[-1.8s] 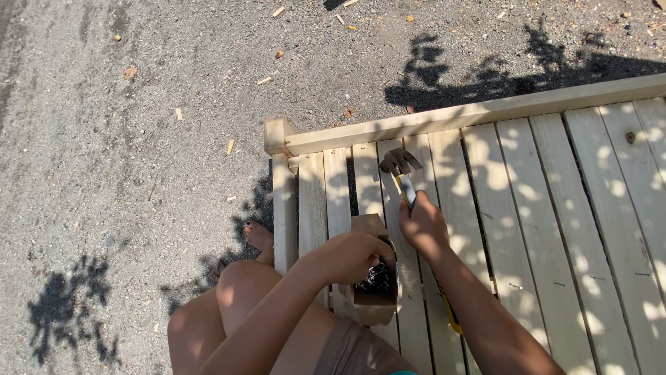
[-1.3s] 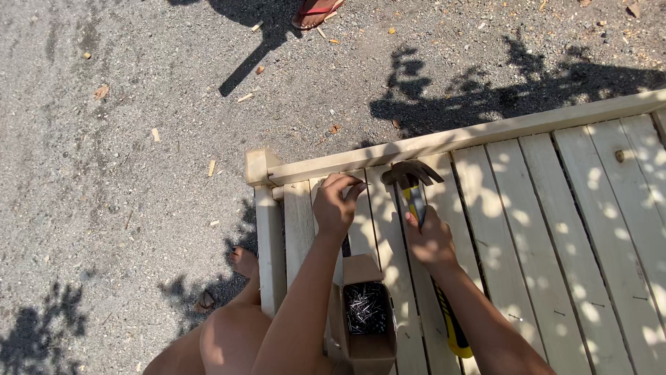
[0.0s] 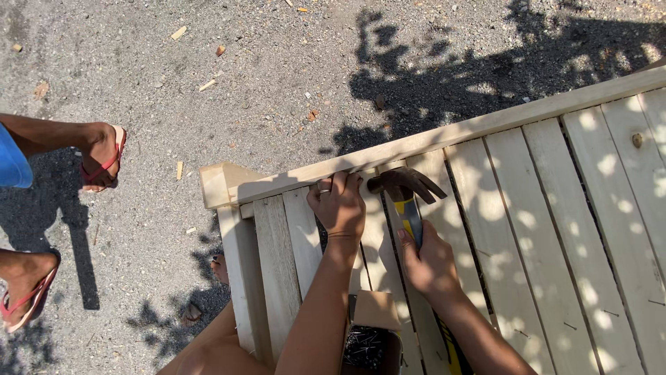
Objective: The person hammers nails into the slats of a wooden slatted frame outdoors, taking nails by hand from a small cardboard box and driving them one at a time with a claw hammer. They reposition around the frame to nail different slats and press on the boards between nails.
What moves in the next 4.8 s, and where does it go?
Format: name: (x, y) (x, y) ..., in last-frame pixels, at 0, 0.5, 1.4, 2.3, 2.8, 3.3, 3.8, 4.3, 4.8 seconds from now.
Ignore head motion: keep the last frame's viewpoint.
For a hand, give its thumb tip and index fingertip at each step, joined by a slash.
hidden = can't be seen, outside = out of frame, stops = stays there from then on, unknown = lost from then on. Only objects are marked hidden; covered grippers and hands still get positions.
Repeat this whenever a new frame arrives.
claw hammer with yellow and black handle: (413, 227) (414, 225) (416, 218) (415, 212) (409, 213) (408, 204) (409, 198) (417, 204) (414, 206)
small cardboard box of nails: (371, 346) (371, 346) (371, 346) (371, 346) (371, 346) (371, 346) (371, 346) (371, 346) (378, 367)
left hand: (359, 178)/(354, 174) (361, 180)/(360, 178) (364, 174)/(365, 171) (384, 226)/(367, 199) (366, 211)/(364, 193) (370, 211)/(367, 192) (368, 207)/(366, 192) (366, 205)/(366, 189) (382, 299)/(362, 268)
right hand: (403, 230)/(413, 232) (402, 232)/(412, 233) (403, 229)/(416, 226) (406, 224)/(419, 225) (401, 224)/(419, 222) (400, 214)/(415, 206) (402, 211)/(420, 202) (409, 213)/(425, 213) (406, 220)/(419, 222)

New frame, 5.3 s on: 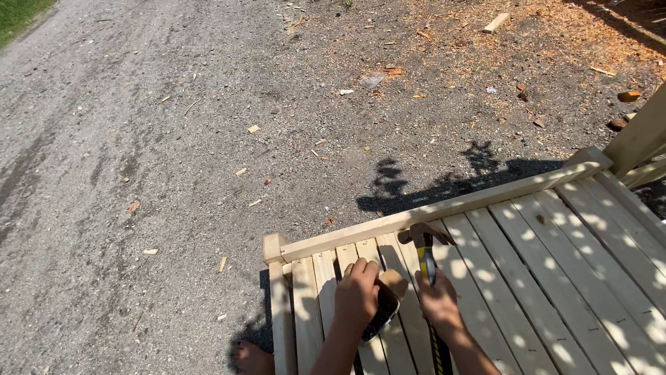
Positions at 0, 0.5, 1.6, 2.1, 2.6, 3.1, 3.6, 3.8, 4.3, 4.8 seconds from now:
claw hammer with yellow and black handle: (428, 268) (414, 280) (383, 311) (418, 293) (429, 271) (432, 275) stops
small cardboard box of nails: (381, 305) (371, 305) (397, 333) stops
small metal nail: hidden hidden hidden (343, 295) (364, 300) (381, 251) hidden hidden hidden (389, 250)
left hand: (377, 289)/(376, 279) (376, 310)/(374, 307) (360, 298)/(353, 295) (347, 298)/(346, 298) (367, 301)/(363, 302) (380, 251)/(378, 250) (381, 252)/(379, 253) (378, 255)/(377, 256) (386, 248)/(381, 250) (389, 252)/(386, 252)
right hand: (419, 277)/(423, 282) (406, 288)/(409, 298) (377, 319)/(380, 326) (412, 300)/(417, 310) (420, 273)/(428, 276) (425, 278)/(432, 282) (418, 283)/(427, 289) (417, 284)/(427, 291) (418, 283)/(427, 283) (420, 285)/(430, 285)

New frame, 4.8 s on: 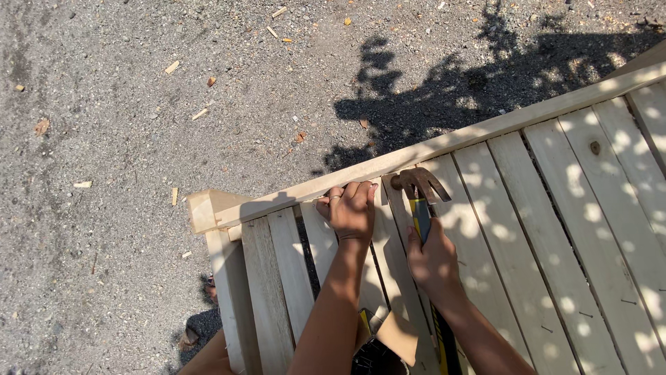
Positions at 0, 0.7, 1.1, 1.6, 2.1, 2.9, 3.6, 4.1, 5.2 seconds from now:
claw hammer with yellow and black handle: (423, 220) (427, 220) (419, 216) (424, 214) (422, 210) (417, 208) (417, 226) (409, 212) (402, 226)
small cardboard box of nails: (381, 352) (381, 352) (381, 352) (381, 352) (381, 352) (381, 352) (362, 372) (347, 319) (374, 342)
left hand: (374, 187)/(370, 186) (375, 179)/(372, 182) (372, 181)/(372, 178) (371, 171)/(368, 179) (381, 233)/(378, 206) (383, 229)/(379, 201) (383, 298)/(372, 268) (337, 256)/(340, 245) (341, 280)/(338, 282)
right hand: (412, 230)/(424, 228) (413, 228)/(429, 227) (407, 225)/(423, 220) (413, 224)/(430, 223) (410, 220)/(425, 219) (406, 218)/(421, 214) (408, 238)/(426, 233) (402, 226)/(417, 217) (394, 240)/(408, 234)

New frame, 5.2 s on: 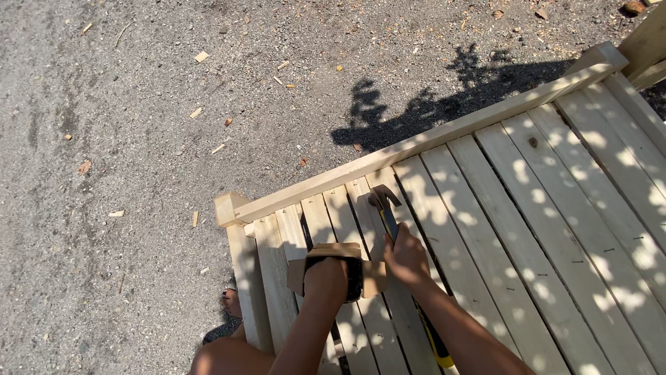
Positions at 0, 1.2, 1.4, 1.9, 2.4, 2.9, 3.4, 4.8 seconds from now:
claw hammer with yellow and black handle: (390, 224) (398, 225) (425, 210) (429, 209) (425, 218) (422, 219) (427, 221) (426, 213)
small metal nail: hidden (340, 266) (340, 260) (361, 190) (381, 176) hidden hidden (379, 171)
left hand: (340, 274)/(338, 277) (338, 255)/(338, 253) (338, 255)/(343, 256) (365, 205)/(364, 201) (380, 193)/(378, 187) (381, 193)/(378, 193) (386, 190)/(381, 188) (389, 186)/(386, 186)
right hand: (384, 236)/(396, 231) (391, 235)/(400, 235) (414, 217)/(425, 223) (419, 215)/(430, 220) (417, 224)/(427, 224) (415, 224)/(423, 225) (417, 225)/(427, 225) (417, 217)/(425, 222)

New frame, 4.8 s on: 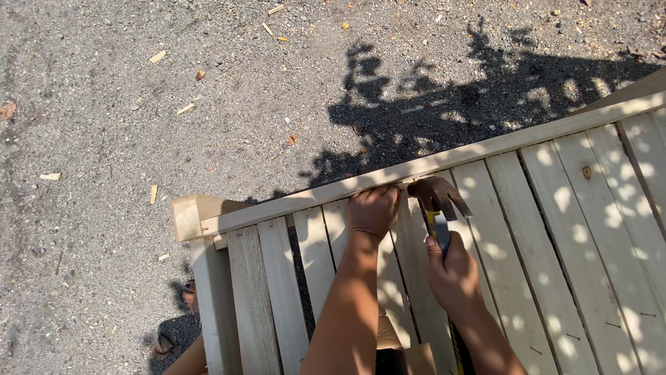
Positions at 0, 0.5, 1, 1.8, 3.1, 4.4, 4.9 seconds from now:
claw hammer with yellow and black handle: (441, 234) (437, 229) (438, 228) (434, 228) (425, 237) (423, 228) (482, 228)
small metal nail: (401, 187) (400, 188) (377, 195) stops
left hand: (399, 194)/(395, 192) (396, 205)/(393, 193) (392, 233)/(397, 214) (390, 229)/(397, 209) (384, 244)/(387, 248) (389, 340)/(392, 329) (375, 273)/(376, 259)
right hand: (430, 239)/(438, 244) (427, 235)/(438, 242) (428, 232)/(435, 237) (423, 235)/(433, 238) (413, 242)/(425, 246) (411, 236)/(421, 240) (469, 229)/(474, 253)

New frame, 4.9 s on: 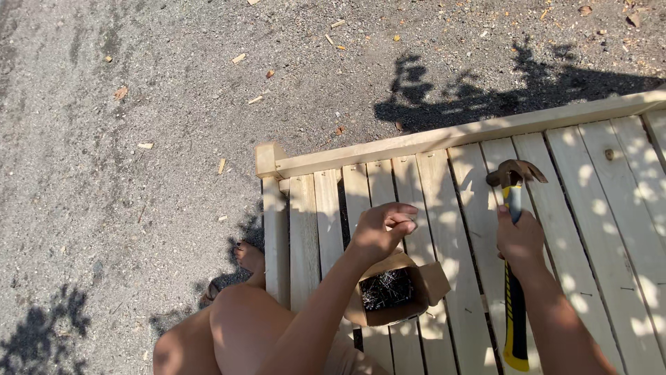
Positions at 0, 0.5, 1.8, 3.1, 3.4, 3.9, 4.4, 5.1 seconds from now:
claw hammer with yellow and black handle: (513, 206) (513, 203) (508, 215) (496, 196) (505, 203) (502, 200) (485, 195) (499, 191)
small metal nail: (412, 218) (435, 166) (453, 166) (465, 160) (466, 165) (458, 162) stops
left hand: (411, 225)/(413, 216) (448, 162)/(442, 159) (452, 167)/(447, 166) (466, 169)/(465, 165) (466, 170)/(460, 173) (461, 202)/(460, 185) stops
right hand: (500, 206)/(504, 231) (500, 205)/(509, 214) (496, 215)/(505, 228) (487, 202)/(497, 214) (493, 207)/(503, 220) (492, 204)/(502, 215) (477, 199)/(488, 210) (488, 196)/(497, 207)

